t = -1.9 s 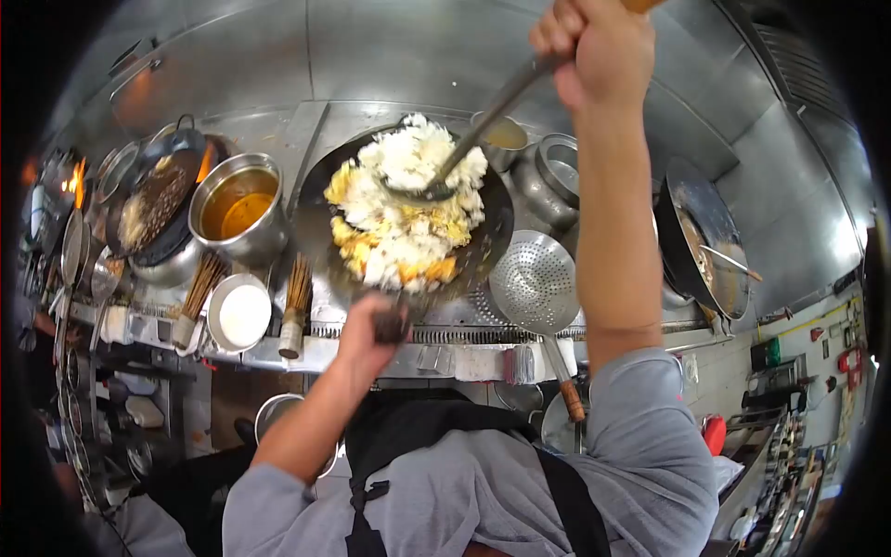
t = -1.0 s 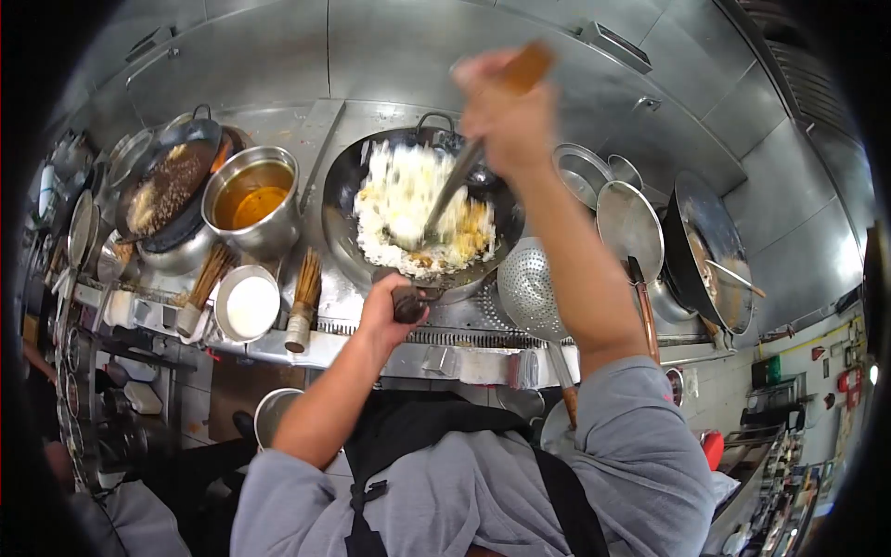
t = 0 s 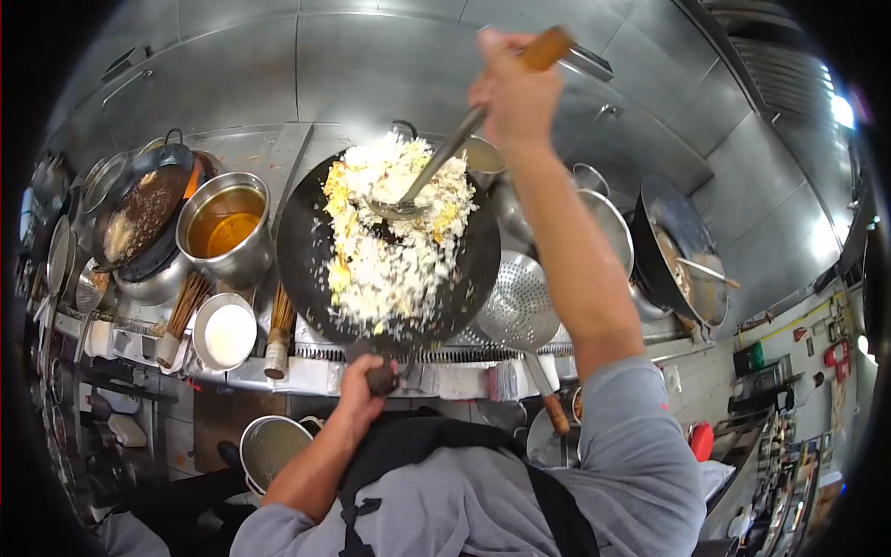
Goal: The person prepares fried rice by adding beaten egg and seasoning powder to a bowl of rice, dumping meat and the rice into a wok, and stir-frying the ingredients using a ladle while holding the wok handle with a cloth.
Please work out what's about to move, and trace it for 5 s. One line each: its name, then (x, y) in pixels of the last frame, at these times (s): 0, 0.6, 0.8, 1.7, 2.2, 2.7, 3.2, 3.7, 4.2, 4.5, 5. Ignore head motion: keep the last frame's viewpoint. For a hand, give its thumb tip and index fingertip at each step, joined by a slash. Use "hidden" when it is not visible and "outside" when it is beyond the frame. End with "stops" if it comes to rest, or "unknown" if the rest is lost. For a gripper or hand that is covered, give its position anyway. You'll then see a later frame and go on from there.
black wok: (388, 244) (389, 220) (386, 218) (390, 213) (388, 207) (394, 211) (392, 211) (389, 210) (389, 213) stops
long metal ladle with wooden grip: (445, 150) (417, 171) (439, 173) (414, 166) (439, 154) (415, 150) (449, 180) (432, 153) (425, 152) (413, 169) (402, 177)
dark brown cloth: (380, 377) (386, 325) (429, 314) stops
left hand: (379, 345)/(380, 344) (406, 335)/(388, 298) (426, 339)/(426, 286) (424, 330)/(426, 284) (418, 334)/(422, 284) (426, 333)/(427, 285) (429, 334)/(428, 287) (423, 333)/(425, 286) (423, 337)/(424, 288) (427, 335)/(428, 287) (428, 331)/(426, 284)
right hand: (483, 34)/(499, 43) (411, 74)/(422, 80) (445, 76)/(459, 80) (412, 78)/(424, 83) (497, 71)/(502, 77) (384, 66)/(394, 69) (432, 79)/(438, 77) (405, 79)/(415, 80) (425, 51)/(434, 57) (382, 97)/(397, 105) (404, 75)/(412, 79)

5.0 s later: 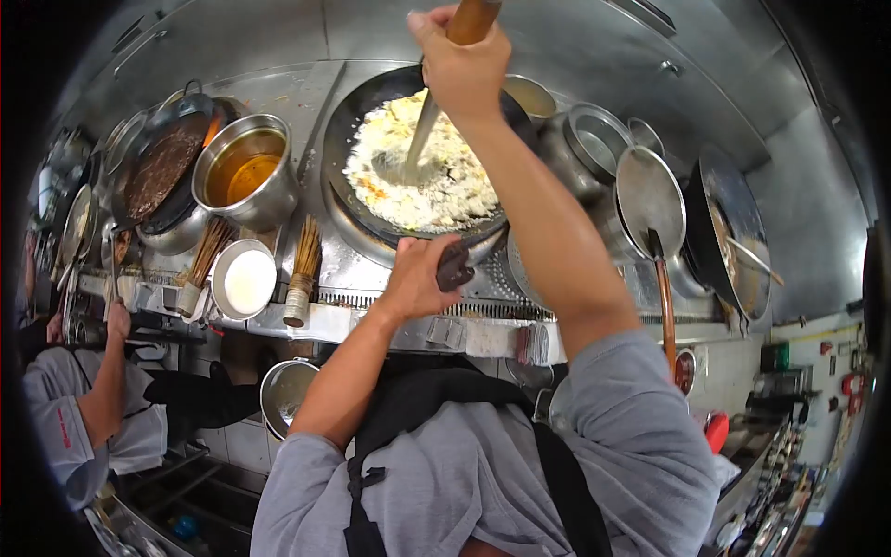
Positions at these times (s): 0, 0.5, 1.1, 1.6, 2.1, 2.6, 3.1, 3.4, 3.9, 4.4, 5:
long metal ladle with wooden grip: (429, 116) (514, 61) (445, 90) (477, 139) (486, 119) (486, 88) (489, 132) (416, 120) (481, 67) (434, 98) (474, 100)
right hand: outside/(439, 3) outside (407, 12)/(423, 15) (478, 12)/(493, 11) (474, 21)/(488, 16) outside outside outside/(440, 2) outside (383, 18)/(395, 21) outside/(488, 10)

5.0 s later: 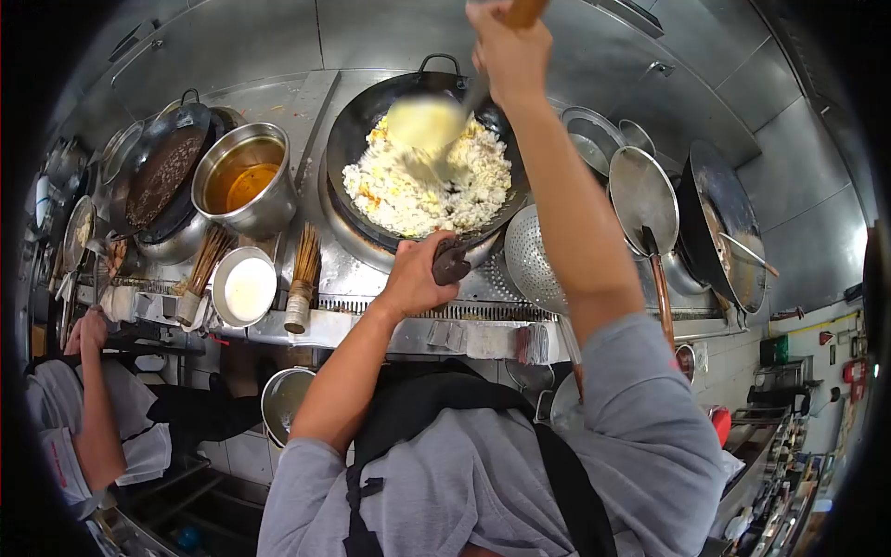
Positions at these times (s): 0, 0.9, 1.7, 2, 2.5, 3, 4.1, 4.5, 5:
black wok: (426, 162) (420, 156) (420, 158) (418, 155) (420, 162) (417, 159) (444, 158) (441, 172) (417, 168)
long metal ladle with wooden grip: (471, 103) (472, 96) (473, 113) (496, 54) (435, 103) (474, 92) (458, 239) (540, 222) (503, 248)
dark brown cloth: (448, 260) (442, 261) (444, 262) (445, 264) (446, 262) (443, 265) (444, 264) (453, 282) (429, 291)
left hand: (453, 288)/(454, 236) (444, 288)/(446, 238) (450, 282)/(449, 234) (445, 289)/(446, 239) (448, 287)/(449, 239) (445, 287)/(446, 237) (450, 286)/(451, 238) (456, 302)/(457, 252) (435, 312)/(437, 262)
right hand: (475, 4)/(482, 17) (521, 3)/(529, 10) (448, 12)/(465, 14) outside outside (499, 1)/(508, 3) (512, 317)/(491, 311) (568, 342)/(566, 300) (500, 359)/(497, 355)

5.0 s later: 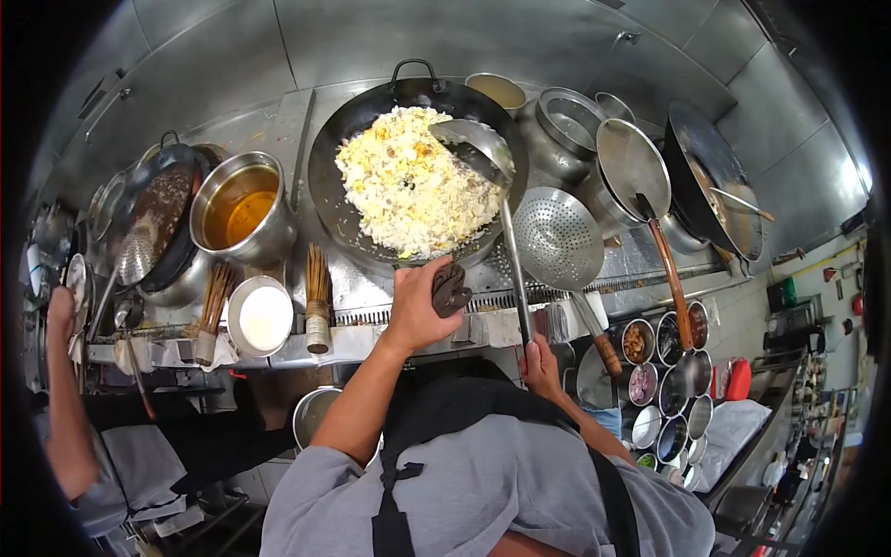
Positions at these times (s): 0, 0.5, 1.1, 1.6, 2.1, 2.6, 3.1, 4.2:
black wok: (418, 173) (408, 163) (446, 154) (458, 151) (452, 150) (452, 149) (461, 151) (482, 157)
long metal ladle with wooden grip: (510, 237) (508, 233) (539, 121) (536, 117) (607, 97) (594, 119) (581, 142) (563, 122)
dark brown cloth: (450, 290) (449, 268) (453, 260) (452, 262) (450, 262) (450, 262) (448, 262) (458, 260)
left hand: (458, 309)/(453, 260) (453, 287)/(449, 239) (465, 282)/(453, 234) (462, 280)/(447, 233) (463, 282)/(449, 235) (464, 281)/(447, 235) (459, 279)/(442, 233) (472, 276)/(454, 231)
right hand: (525, 343)/(520, 341) (514, 335)/(504, 340) (556, 178)/(561, 161) (544, 140)/(547, 128) (574, 99)/(576, 100) (565, 106)/(567, 109) (563, 141)/(566, 145) (563, 131)/(560, 125)

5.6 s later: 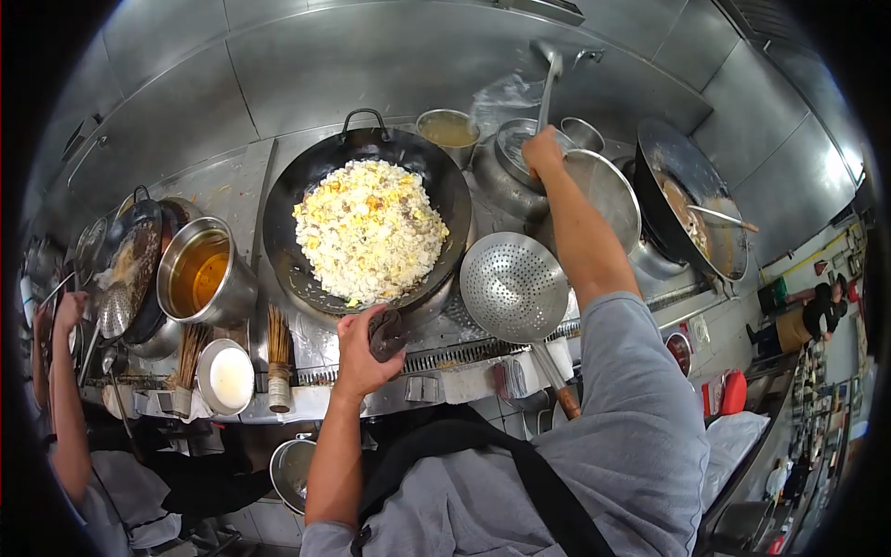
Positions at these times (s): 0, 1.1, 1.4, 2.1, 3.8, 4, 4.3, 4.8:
black wok: (366, 223) (316, 241) (328, 237) (352, 230) (389, 224) (361, 225) (347, 235) (355, 241)
long metal ladle with wooden grip: (547, 100) (315, 249) (281, 216) (381, 169) (423, 120) (386, 157) (315, 170) (354, 168)
dark brown cloth: (386, 334) (380, 342) (381, 342) (389, 334) (389, 335) (393, 331) (391, 336) (360, 359)
left hand: (398, 357)/(383, 310) (387, 362)/(375, 316) (388, 360)/(375, 312) (400, 360)/(387, 312) (398, 356)/(382, 306) (400, 355)/(384, 303) (400, 358)/(384, 308) (340, 331)/(365, 337)
right hand: (527, 138)/(536, 134) (315, 89)/(344, 89) (247, 92)/(278, 90) (391, 52)/(408, 60) outside (396, 39)/(408, 42) (316, 67)/(332, 69) (341, 24)/(354, 31)

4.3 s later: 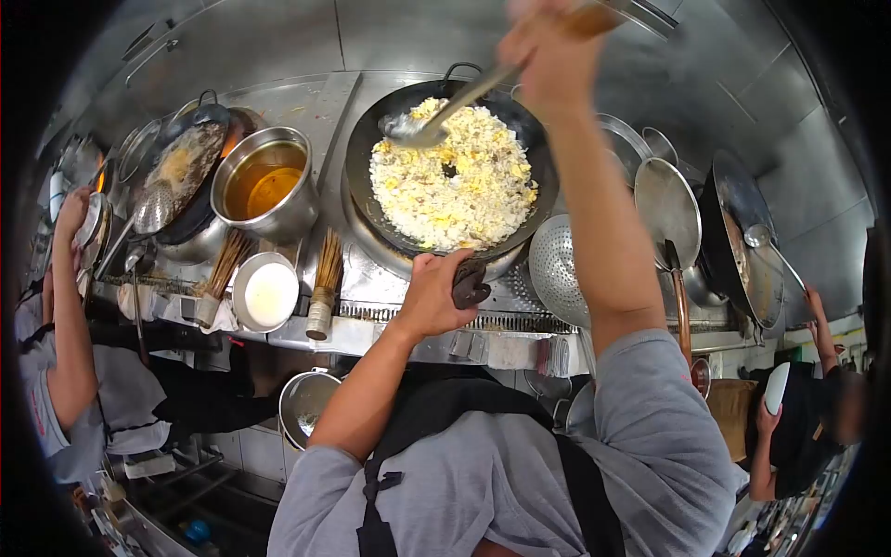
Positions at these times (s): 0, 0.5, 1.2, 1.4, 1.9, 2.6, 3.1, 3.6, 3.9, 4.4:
black wok: (450, 173) (457, 181) (449, 173) (451, 175) (463, 197) (463, 201) (447, 193) (444, 205) (451, 197) (447, 214)
long metal ladle with wooden grip: (471, 93) (505, 106) (521, 108) (518, 115) (531, 171) (636, 125) (495, 155) (515, 112) (499, 152) (545, 102)
dark brown cloth: (469, 283) (431, 298) (441, 276) (441, 277) (444, 294) (416, 324) (430, 301) (417, 342) (429, 304) (408, 359)
left hand: (471, 307)/(469, 253) (419, 266)/(441, 278) (437, 248)/(439, 252) (439, 252)/(443, 256) (433, 281)/(435, 282) (417, 292)/(422, 293) (421, 283)/(424, 283) (416, 316)/(422, 312) (421, 287)/(427, 288) (412, 326)/(416, 322)
right hand: (504, 3)/(515, 11) outside (585, 36)/(594, 40) (560, 0)/(573, 8) (568, 33)/(582, 41) outside (553, 5)/(567, 17) outside/(571, 3) (522, 14)/(548, 30) outside

